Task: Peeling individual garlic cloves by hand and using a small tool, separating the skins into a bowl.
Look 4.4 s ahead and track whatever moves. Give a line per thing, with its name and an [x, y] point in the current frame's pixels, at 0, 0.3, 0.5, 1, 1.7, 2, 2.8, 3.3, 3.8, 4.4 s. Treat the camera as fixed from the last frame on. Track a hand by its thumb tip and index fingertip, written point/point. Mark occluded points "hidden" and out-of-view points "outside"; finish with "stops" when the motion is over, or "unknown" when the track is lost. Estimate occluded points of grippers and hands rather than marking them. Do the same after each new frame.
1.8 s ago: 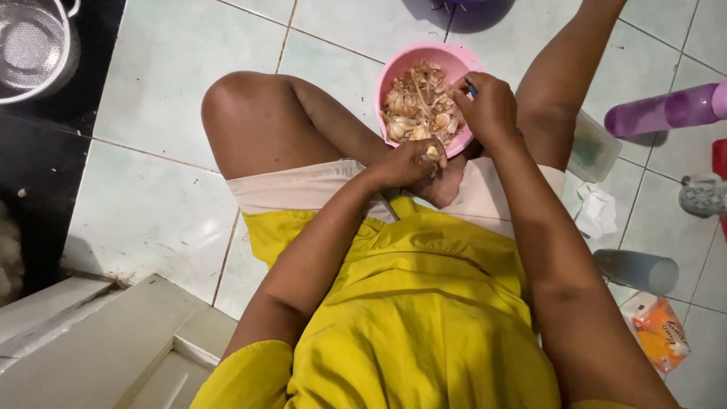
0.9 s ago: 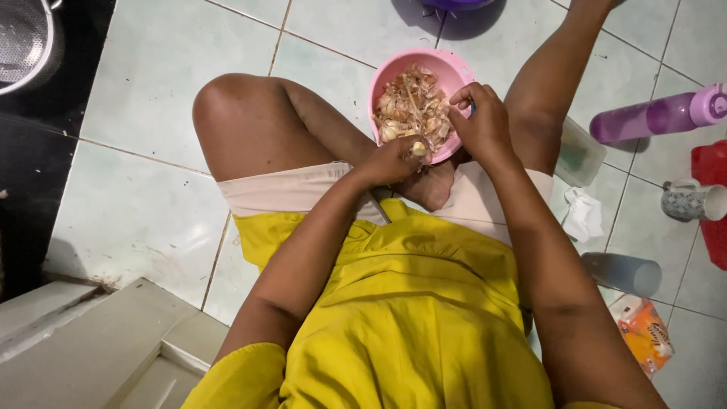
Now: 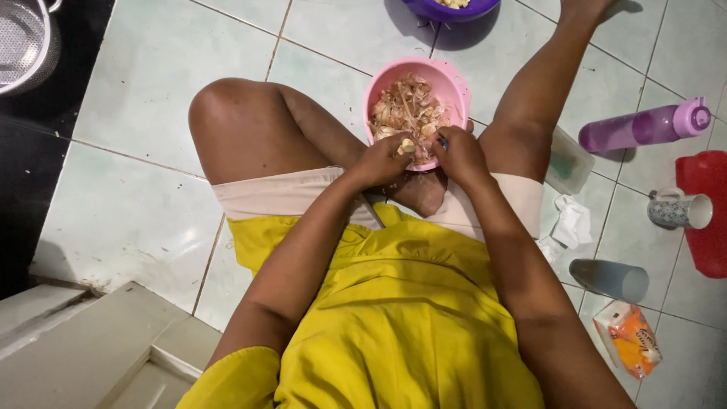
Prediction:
blue utility knife: [444, 143] [461, 168] [461, 169] [471, 148] [433, 148] [456, 144] [434, 137] [446, 141] [457, 145] [432, 141]
left hand: [406, 156]/[413, 149] [406, 149]/[410, 139] [402, 147]/[406, 137] [405, 150]/[409, 140] [409, 152]/[411, 139] [405, 151]/[405, 146] [395, 153]/[392, 139] stops
right hand: [434, 147]/[435, 145] [434, 154]/[432, 143] [437, 159]/[435, 148] [439, 138]/[442, 133] [402, 154]/[405, 136] [420, 136]/[422, 126] [415, 155]/[420, 135] [430, 153]/[420, 142] [435, 154]/[425, 143] [430, 157]/[430, 147]

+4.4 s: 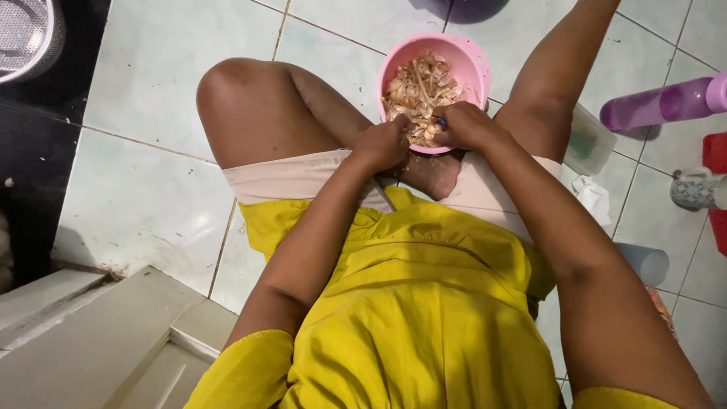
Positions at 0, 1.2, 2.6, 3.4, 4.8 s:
blue utility knife: [443, 124] [427, 124] [426, 124] [434, 139] hidden
left hand: [405, 137]/[405, 126] [399, 129]/[391, 105] [408, 134]/[406, 114] [408, 133]/[405, 117] [397, 143]/[402, 133]
right hand: [440, 141]/[441, 130] [412, 139]/[414, 120] [407, 143]/[412, 125] [409, 135]/[412, 125] [425, 136]/[425, 108]

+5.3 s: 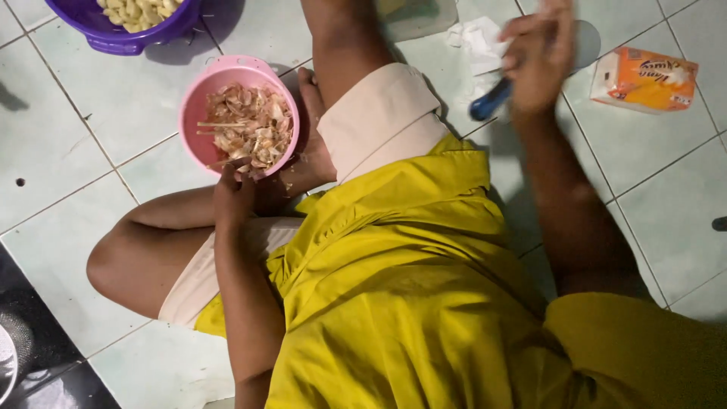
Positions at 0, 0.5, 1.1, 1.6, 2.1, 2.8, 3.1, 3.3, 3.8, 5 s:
blue utility knife: [505, 89] [634, 153] [610, 153] [447, 185] [174, 239] [136, 233] [215, 275] [245, 262] [225, 196] [200, 213]
orange tissue pack: [645, 81] [645, 81] [660, 96] [438, 152] [104, 237] [42, 241] [42, 241] hidden hidden hidden
left hand: [244, 179]/[247, 161] [251, 180]/[253, 170] [252, 191]/[251, 185] [252, 247]/[249, 238] [252, 281]/[247, 265] [283, 254]/[280, 243] [261, 236]/[259, 230] [256, 231]/[238, 210] [167, 262]/[159, 241] [214, 231]/[207, 211]
right hand: [546, 19]/outside [694, 105]/[675, 108] [658, 93]/[654, 103] unknown

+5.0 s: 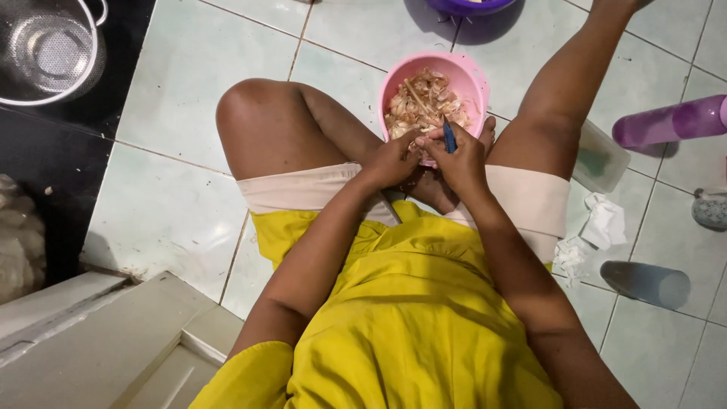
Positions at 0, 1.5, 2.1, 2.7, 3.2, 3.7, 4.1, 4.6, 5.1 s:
blue utility knife: [450, 139] [438, 163] [440, 164] [440, 167] [441, 168] [441, 170] [442, 170] [450, 171] [449, 164]
garlic clove: [420, 139] [416, 152] [418, 153] [417, 153] [419, 155] [418, 157] [419, 157] [425, 159] [426, 163]
left hand: [419, 155]/[423, 137] [416, 164]/[419, 155] [414, 156]/[422, 155] [414, 155]/[421, 159] [413, 159]/[421, 159] [413, 160]/[420, 158] [414, 161]/[419, 160] [420, 162]/[425, 158] [422, 162]/[428, 161]
right hand: [427, 142]/[435, 138] [422, 164]/[417, 146] [424, 162]/[420, 146] [425, 167]/[422, 150] [426, 167]/[423, 150] [423, 167]/[420, 151] [425, 165]/[423, 151] [433, 163]/[431, 152] [432, 162]/[429, 156]

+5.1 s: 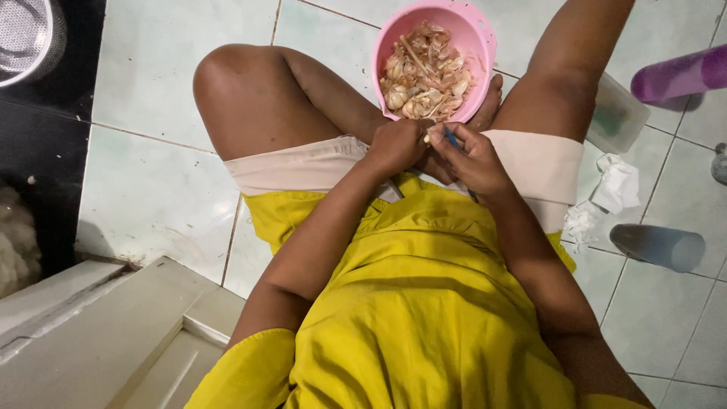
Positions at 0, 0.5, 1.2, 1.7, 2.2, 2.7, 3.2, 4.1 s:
blue utility knife: [453, 140] [467, 149] [449, 131] [464, 133] [449, 132] [471, 139] [468, 125] [459, 152]
garlic clove: [428, 137] [434, 133] [429, 121] [427, 123] [430, 125] [429, 123] [431, 126] [425, 131]
left hand: [424, 137]/[431, 135] [425, 137]/[431, 132] [425, 131]/[426, 115] [431, 128]/[433, 121] [429, 131]/[432, 123] [427, 130]/[433, 125] [429, 132]/[432, 122] [429, 134]/[433, 119]
right hand: [434, 138]/[431, 131] [443, 134]/[442, 132] [432, 128]/[440, 120] [434, 129]/[436, 124] [431, 130]/[435, 121] [446, 121]/[446, 112] [439, 122]/[441, 116] [431, 131]/[434, 124]

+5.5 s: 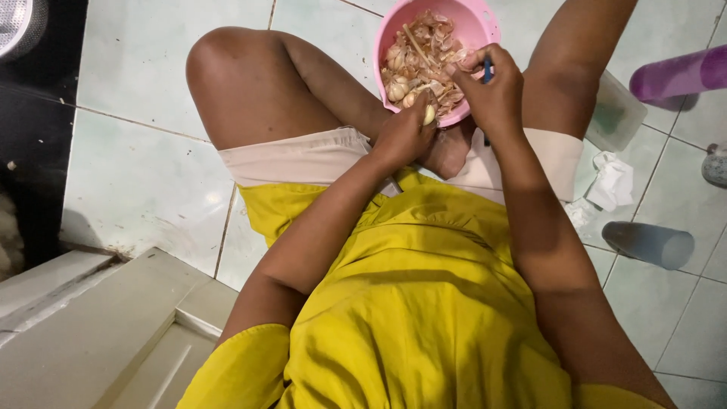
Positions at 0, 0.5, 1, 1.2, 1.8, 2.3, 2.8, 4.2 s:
blue utility knife: [487, 82] [462, 114] [457, 119] [470, 117] [460, 120] [459, 121] [475, 118] [459, 129]
garlic clove: [429, 114] [430, 112] [434, 117] [432, 117] [435, 118] [436, 120] [435, 120] [442, 124]
left hand: [428, 129]/[424, 94] [433, 125]/[425, 97] [436, 129]/[431, 111] [434, 129]/[431, 104] [434, 129]/[431, 106] [438, 130]/[434, 103] [436, 132]/[432, 102] [436, 130]/[434, 113]
right hand: [454, 72]/[470, 72] [429, 115]/[429, 99] [438, 115]/[441, 110] [449, 108]/[445, 107] [440, 119]/[442, 115] [434, 112]/[440, 111] [449, 108]/[448, 105] [437, 127]/[436, 119]

